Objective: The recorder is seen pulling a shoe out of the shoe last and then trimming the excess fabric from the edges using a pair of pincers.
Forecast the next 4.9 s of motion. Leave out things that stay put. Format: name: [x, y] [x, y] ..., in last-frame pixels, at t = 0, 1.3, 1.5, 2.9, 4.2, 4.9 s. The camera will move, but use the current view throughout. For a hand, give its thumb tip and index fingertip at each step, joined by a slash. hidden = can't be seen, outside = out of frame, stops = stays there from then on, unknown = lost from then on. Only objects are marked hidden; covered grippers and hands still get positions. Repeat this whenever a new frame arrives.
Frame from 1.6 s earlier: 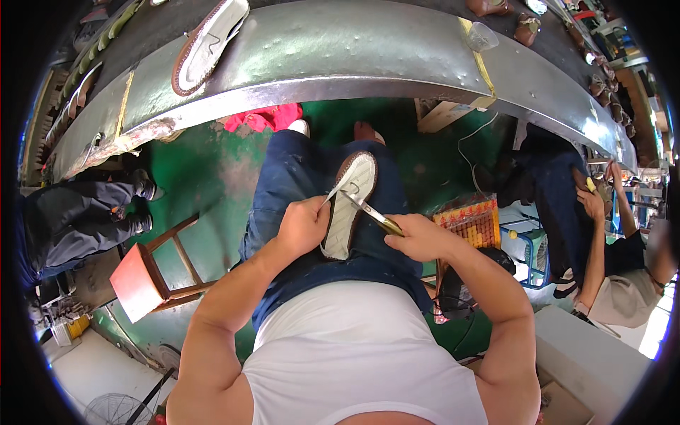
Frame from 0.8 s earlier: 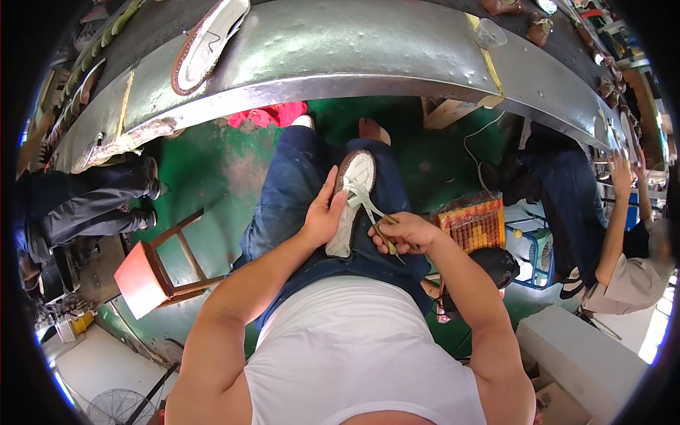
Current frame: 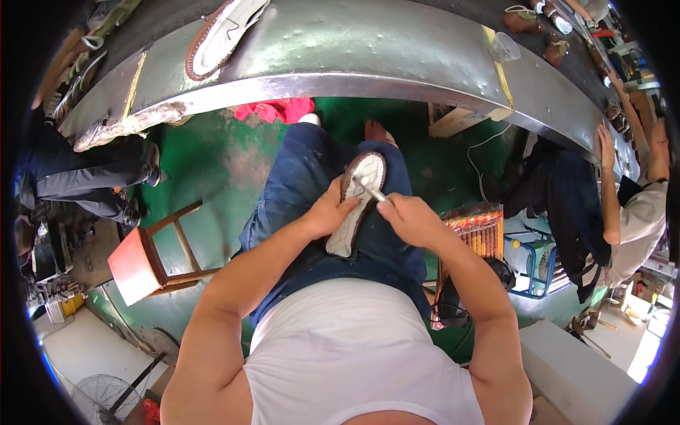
metal lasting pincers: [377, 194] [377, 240] [383, 234] [388, 201] [362, 190] [353, 189]
brown shoe on a last: [356, 204] [362, 205] [360, 204] outside stops
brown shoe on a last: [223, 36] [223, 36] [223, 36] [214, 36] [337, 203] [333, 201]
left hand: [355, 199]/[344, 173] [349, 226]/[339, 194] [349, 230]/[337, 194] [247, 0]/outside [333, 173]/[331, 150] [325, 166]/[324, 146]
right hand: [380, 208]/[390, 210] [389, 250]/[400, 248] [394, 250]/[405, 259] [396, 209]/[386, 221] [363, 214]/[368, 218] [366, 214]/[376, 211]

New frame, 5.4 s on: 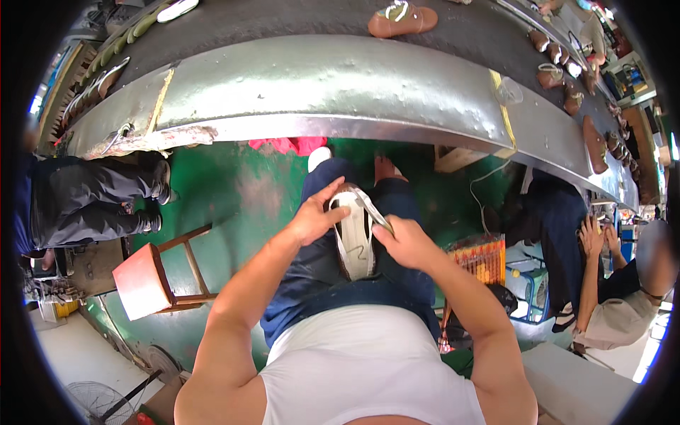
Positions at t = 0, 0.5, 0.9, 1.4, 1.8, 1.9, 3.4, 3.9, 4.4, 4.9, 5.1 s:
metal lasting pincers: [375, 211] [386, 201] [403, 206] [410, 215] [418, 245] [408, 252] [397, 222] [394, 234] [419, 238] [400, 246] [399, 239]
brown shoe on a last: [354, 232] [370, 237] [376, 230] [376, 233] [377, 235] [377, 235] [383, 227] [373, 225] [366, 240] [377, 241] [374, 241]
left hand: [349, 207]/[343, 181] [347, 195]/[349, 196] [340, 176]/[353, 179] [365, 228]/[361, 222] [370, 259]/[363, 221] [371, 261]/[361, 222] [374, 254]/[383, 223] [361, 263]/[353, 219] [392, 220]/[382, 194] [369, 237]/[363, 239] [361, 220]/[360, 226]
right hand: [374, 228]/[386, 226] [383, 240]/[376, 230] [391, 240]/[386, 230] [391, 241]/[394, 236] [423, 260]/[429, 255] [419, 273]/[423, 264] [400, 235]/[411, 237] [396, 253]/[400, 255] [415, 261]/[414, 259] [408, 272]/[412, 271] [407, 262]/[418, 266]

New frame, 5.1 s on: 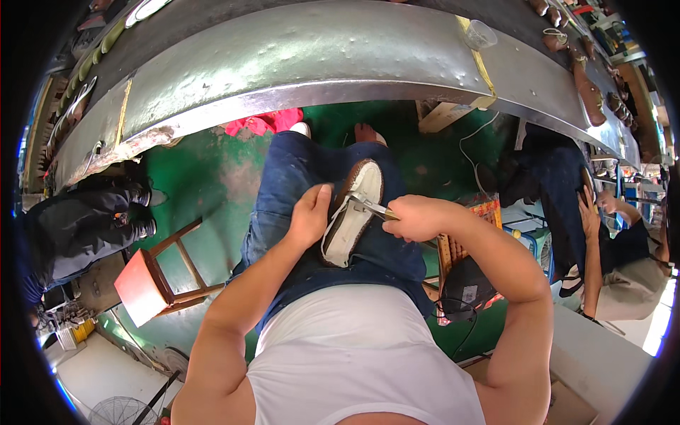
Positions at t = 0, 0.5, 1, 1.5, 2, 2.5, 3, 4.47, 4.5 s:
metal lasting pincers: [376, 208] [370, 217] [370, 188] [391, 224] [380, 241] [375, 212] [367, 241] [535, 75] [530, 73]
brown shoe on a last: [352, 212] [346, 211] [352, 213] [351, 212] [357, 213] [357, 208] [354, 210] [389, 1] outside
left hand: [333, 191]/[335, 198] [348, 193]/[347, 182] [362, 196]/[350, 186] [364, 202]/[355, 191] [359, 224]/[347, 187] [355, 229]/[333, 191] [339, 241]/[324, 212] [370, 13]/[365, 11] outside
right hand: [386, 232]/[400, 236] [369, 233]/[365, 239] [379, 201]/[391, 203] [395, 239]/[408, 243] [389, 253]/[403, 252] [380, 227]/[393, 230] [378, 260]/[395, 263] [530, 84]/[541, 86] [530, 82]/[541, 85]

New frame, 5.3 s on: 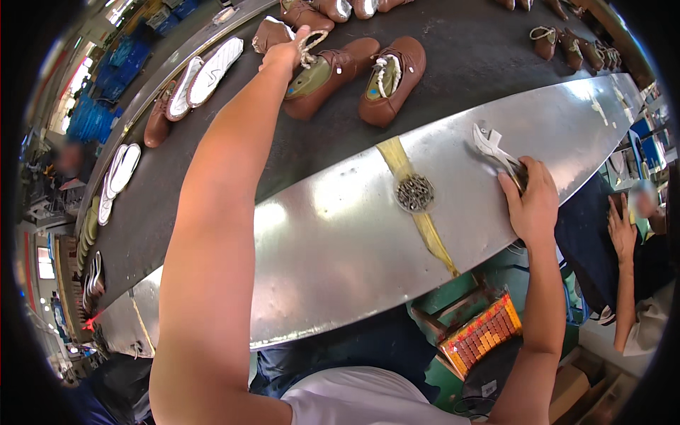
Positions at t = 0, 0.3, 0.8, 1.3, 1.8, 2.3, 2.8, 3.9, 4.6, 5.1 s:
metal lasting pincers: [501, 157] [504, 158] [514, 160] [510, 142] [397, 326] [374, 338] [370, 322] [347, 333] [354, 378] [357, 370]
brown shoe on a last: [273, 35] [253, 40] [251, 56] [182, 280] [187, 300] [342, 398] [346, 384] [327, 423] [322, 413] [325, 409]
brown shoe on a last: [217, 70] [217, 70] [222, 61] [157, 260] [156, 285] [168, 292] stops
left hand: [302, 32]/[283, 50] [239, 59]/[218, 61] [242, 73]/[225, 82] [170, 298]/[176, 304] [203, 285]/[175, 271] [351, 383]/[331, 358] [340, 357]/[338, 358] [340, 381]/[339, 359] [320, 365]/[320, 340] [325, 363]/[322, 341]
right hand: [506, 175]/[524, 161] [507, 175]/[524, 161] [518, 178]/[534, 165] [513, 161]/[529, 148] [399, 346]/[396, 336] [352, 361]/[362, 345] [357, 351]/[378, 330] [347, 354]/[347, 343] [356, 393]/[353, 391] [359, 384]/[370, 383]

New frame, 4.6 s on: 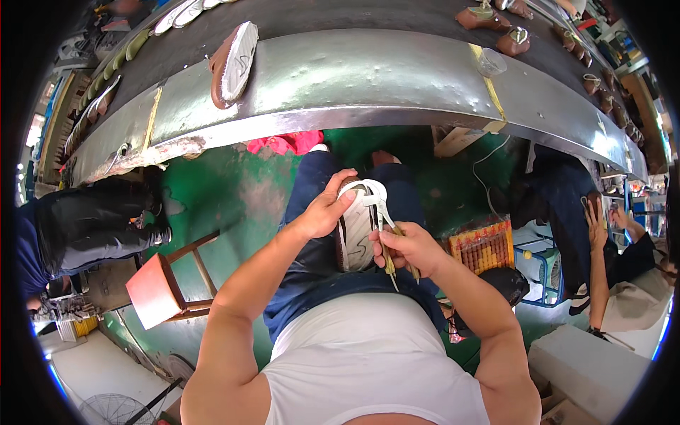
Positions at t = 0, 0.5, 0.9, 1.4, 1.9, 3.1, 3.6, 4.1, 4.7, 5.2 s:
metal lasting pincers: [382, 218] [384, 214] [369, 213] [394, 227] [410, 180] [394, 245] [378, 242] [392, 234] [391, 216] [399, 218]
brown shoe on a last: [356, 225] [357, 227] [350, 225] [356, 227] [365, 223] [374, 225] stops
left hand: [353, 191]/[357, 173] [354, 197]/[355, 177] [343, 196]/[346, 177] [356, 199]/[357, 179] [365, 219]/[350, 182] [361, 253]/[350, 221] [343, 218]/[347, 216] [358, 229]/[354, 207] [366, 247]/[374, 218] [356, 261]/[347, 211]
right hand: [380, 236]/[372, 240] [381, 232]/[389, 239] [371, 226]/[382, 224] [395, 245]/[402, 252] [401, 197]/[405, 201] [412, 261]/[405, 236] [397, 256]/[396, 247] [411, 249]/[411, 238] [396, 228]/[408, 228] [404, 239]/[408, 243]

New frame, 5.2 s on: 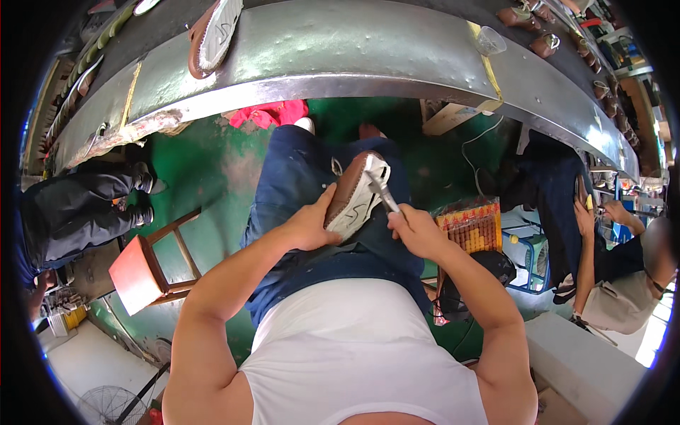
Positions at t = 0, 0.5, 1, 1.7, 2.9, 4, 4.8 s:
metal lasting pincers: [385, 195] [410, 205] [377, 231] [420, 243] [384, 218] [385, 173] [376, 237]
brown shoe on a last: [356, 197] [346, 204] [299, 207] [296, 213] [369, 205] [355, 203] [358, 202]
left hand: [338, 239]/[330, 186] [364, 163]/[355, 161] [283, 151]/[309, 152] [272, 154]/[295, 157] [356, 216]/[353, 212] [358, 191]/[353, 181] [359, 200]/[352, 182]
right hand: [390, 217]/[394, 222] [406, 230]/[403, 219] [398, 248]/[388, 223] [430, 263]/[426, 253] [391, 241]/[391, 245] [393, 191]/[396, 204] [388, 249]/[399, 247]

